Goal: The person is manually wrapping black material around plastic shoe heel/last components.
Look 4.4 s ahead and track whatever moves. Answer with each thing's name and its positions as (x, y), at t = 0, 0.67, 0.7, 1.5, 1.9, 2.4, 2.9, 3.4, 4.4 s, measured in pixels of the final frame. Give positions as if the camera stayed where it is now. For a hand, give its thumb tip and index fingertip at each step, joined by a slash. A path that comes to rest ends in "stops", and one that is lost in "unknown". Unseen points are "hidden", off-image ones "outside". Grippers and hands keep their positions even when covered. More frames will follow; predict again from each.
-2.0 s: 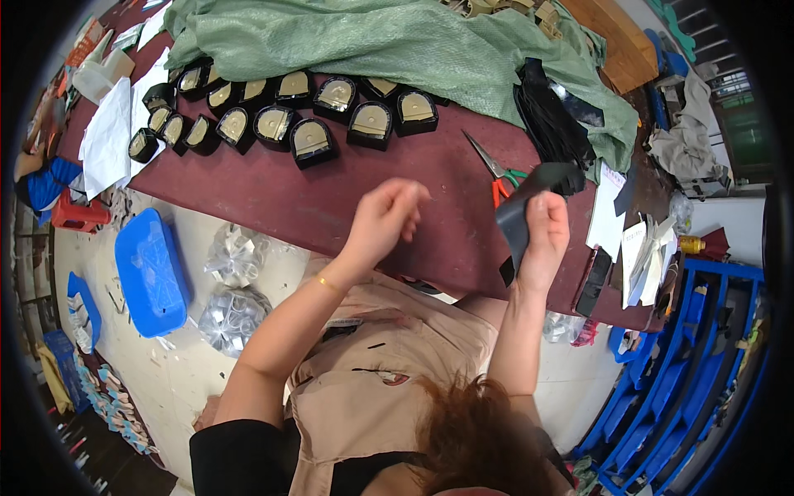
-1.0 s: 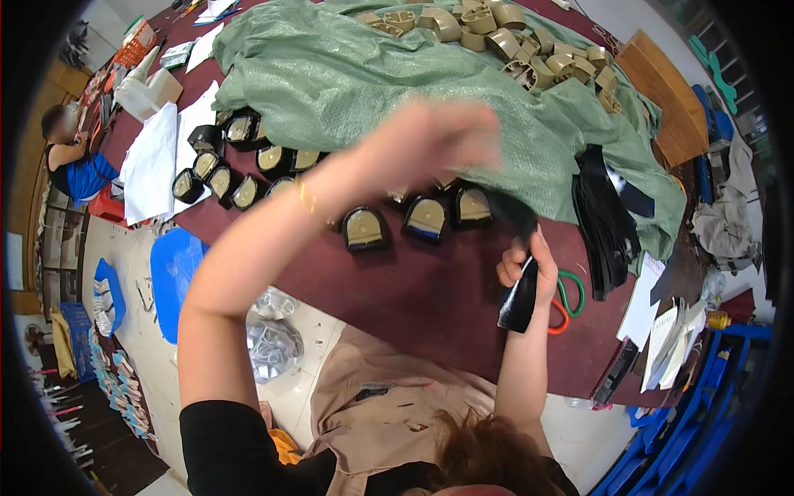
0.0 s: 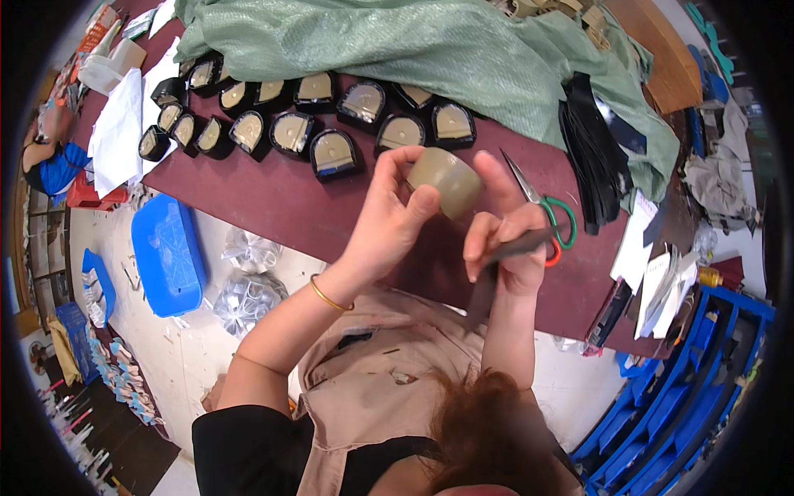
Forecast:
black leather strip: (499, 258) (507, 287) (504, 286) (473, 279) (450, 299) (446, 292) (435, 285) (457, 288) (492, 246)
tan plastic shoe heel: (444, 182) (441, 238) (444, 244) (435, 248) (422, 263) (423, 257) (445, 262) (436, 269) (490, 231)
left hand: (432, 183)/(425, 152) (407, 214)/(433, 189) (408, 219)/(434, 189) (447, 267)/(430, 207) (373, 243)/(415, 194) (414, 289)/(436, 224) (412, 233)/(439, 194) (448, 294)/(450, 206) (452, 252)/(452, 198)
right hand: (510, 246)/(501, 233) (510, 302)/(513, 282) (505, 301)/(508, 281) (456, 277)/(469, 268) (468, 297)/(480, 281) (457, 308)/(475, 284) (465, 298)/(472, 284) (462, 281)/(472, 272) (469, 261)/(510, 193)

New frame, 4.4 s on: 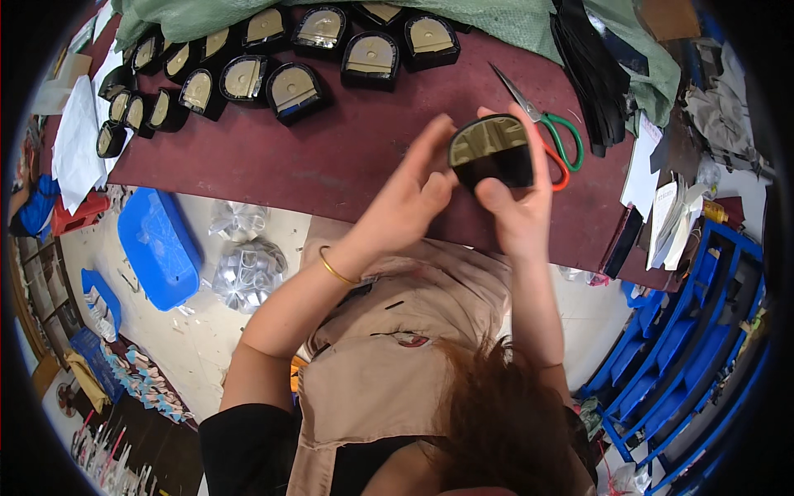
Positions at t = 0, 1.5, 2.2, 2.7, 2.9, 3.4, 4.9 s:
black leather strip: (496, 170) (436, 211) (462, 198) (467, 170) (453, 179) (430, 159) (499, 194)
tan plastic shoe heel: (491, 153) (445, 185) (464, 170) (465, 165) (458, 155) (456, 151) (484, 168)
left hand: (450, 180)/(442, 119) (409, 155)/(452, 145) (398, 135)/(462, 132) (457, 172)/(438, 110) (432, 146)/(452, 118) (451, 162)/(455, 126) (464, 155)/(471, 128)
right hand: (471, 189)/(510, 108) (418, 248)/(426, 153) (442, 200)/(479, 132) (458, 185)/(485, 128) (446, 182)/(475, 122) (479, 161)/(475, 123) (464, 196)/(494, 128)

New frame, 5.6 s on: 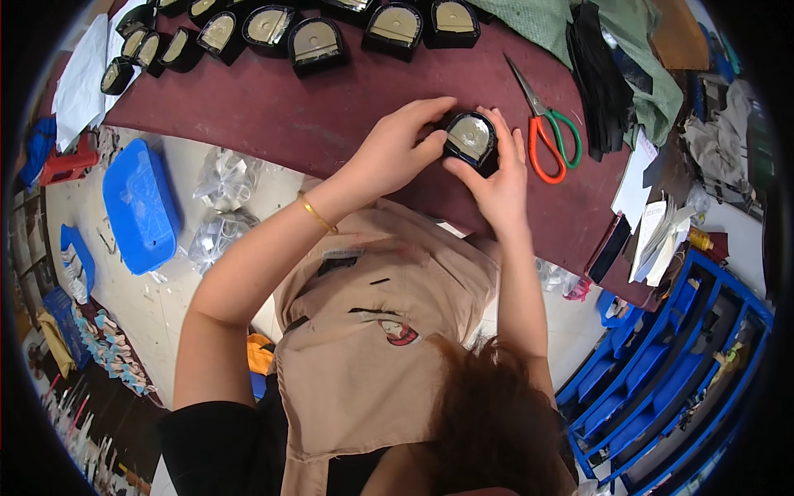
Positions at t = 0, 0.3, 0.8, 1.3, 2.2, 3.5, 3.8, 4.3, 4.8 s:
black leather strip: (476, 164) (466, 161) (468, 161) (467, 123) (449, 51) stops
tan plastic shoe heel: (471, 140) (468, 139) (474, 144) (478, 127) (459, 37) stops
black leather strip: hidden hidden hidden hidden (594, 60) (439, 145) (423, 140) (419, 124) (400, 141)
left hand: (444, 147)/(451, 101) (460, 164)/(467, 94) (459, 162)/(470, 114) (435, 125)/(436, 75) (414, 120)/(415, 93) (416, 116)/(475, 113) (388, 111)/(449, 107) (402, 101)/(428, 99) (413, 127)/(457, 128)
right hand: (447, 164)/(483, 112) (494, 123)/(490, 116) (474, 181)/(488, 117) (454, 145)/(490, 100) (593, 56)/(599, 49) (571, 208)/(608, 162) (550, 175)/(558, 139) (556, 203)/(556, 191) (581, 196)/(602, 137)

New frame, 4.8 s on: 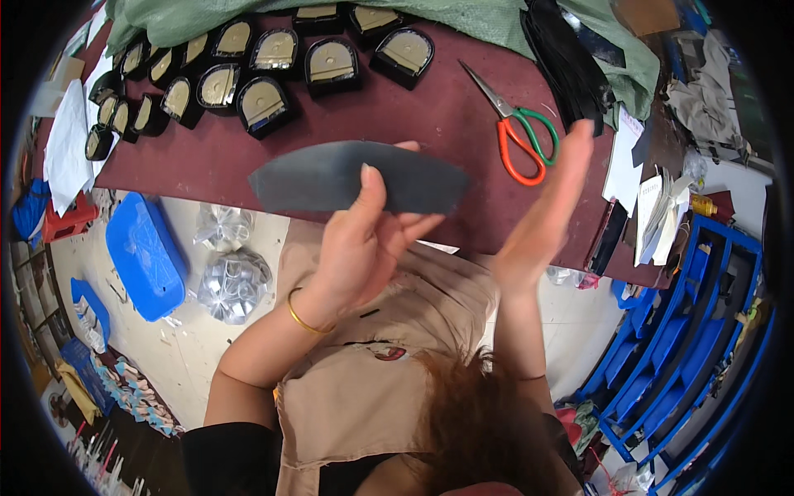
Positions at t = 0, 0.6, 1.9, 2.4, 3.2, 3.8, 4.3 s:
black leather strip: (357, 177) (406, 180) (441, 216) (517, 140) (506, 107) (526, 246) (440, 216)
tan plastic shoe heel: hidden hidden hidden hidden outside (415, 169) (403, 179)
left hand: (364, 163)/(414, 151) (361, 160)/(417, 151) (425, 217)/(444, 193) (475, 56)/(489, 44) outside (412, 155)/(402, 113) (336, 184)/(404, 134)
right hand: (552, 200)/(570, 128) (482, 184)/(465, 195) (480, 195)/(456, 141) (529, 131)/(501, 126) (522, 109)/(498, 107) (495, 252)/(493, 233) (438, 214)/(444, 204)

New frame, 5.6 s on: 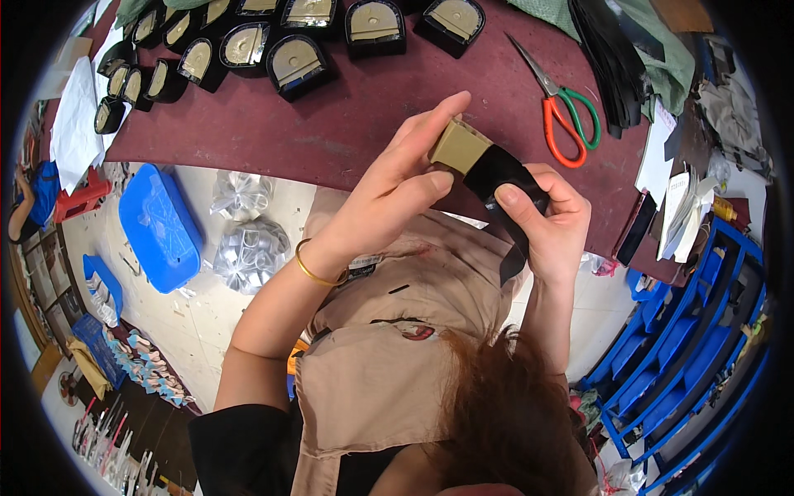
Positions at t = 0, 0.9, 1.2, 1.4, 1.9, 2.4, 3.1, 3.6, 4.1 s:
black leather strip: (509, 192) (467, 212) (454, 214) (456, 206) (446, 205) (474, 197) (479, 172) (490, 210) (483, 168)
tan plastic shoe heel: (464, 151) (426, 162) (438, 170) (441, 165) (444, 182) (443, 160) (476, 179) (490, 187) (473, 134)
left hand: (441, 192)/(455, 101) (365, 145)/(406, 80) (372, 125)/(442, 125) (427, 177)/(447, 131) (369, 130)/(474, 159) (464, 203)/(446, 106) (467, 224)/(478, 134) (470, 225)/(523, 157) (471, 146)/(449, 103)
right hand: (501, 191)/(507, 180) (481, 208)/(499, 190) (463, 209)/(482, 187) (461, 215)/(481, 194) (477, 203)/(488, 188) (486, 199)/(501, 187) (473, 215)/(495, 200) (505, 221)/(531, 109) (530, 143)/(491, 92)

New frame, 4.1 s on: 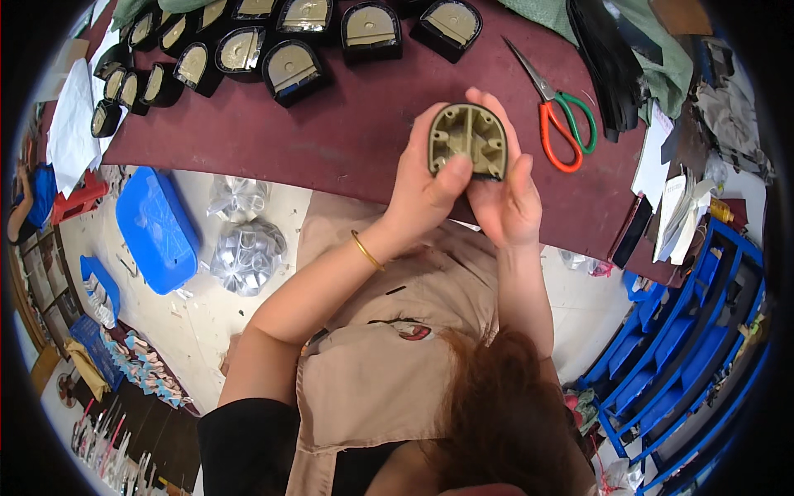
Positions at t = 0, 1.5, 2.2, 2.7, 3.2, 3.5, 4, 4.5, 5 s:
black leather strip: (478, 176) (478, 189) (464, 139) (464, 168) (464, 157) (450, 147) (482, 192) (478, 161) (483, 158)
tan plastic shoe heel: (468, 141) (478, 152) (478, 139) (468, 141) (467, 133) (471, 144) (483, 168) (470, 143) (469, 140)
left hand: (466, 154)/(444, 110) (449, 118)/(482, 109) (442, 121)/(457, 88) (452, 132)/(460, 102) (458, 136)/(457, 97) (472, 149)/(469, 108) (485, 165)/(494, 116) (462, 117)/(459, 91) (450, 112)/(453, 99)
right hand: (524, 151)/(486, 99) (460, 188)/(497, 111) (476, 159)/(521, 95) (495, 138)/(487, 108) (498, 139)/(484, 100) (523, 123)/(493, 102) (495, 121)/(490, 134) (453, 166)/(487, 107) (451, 163)/(481, 107)

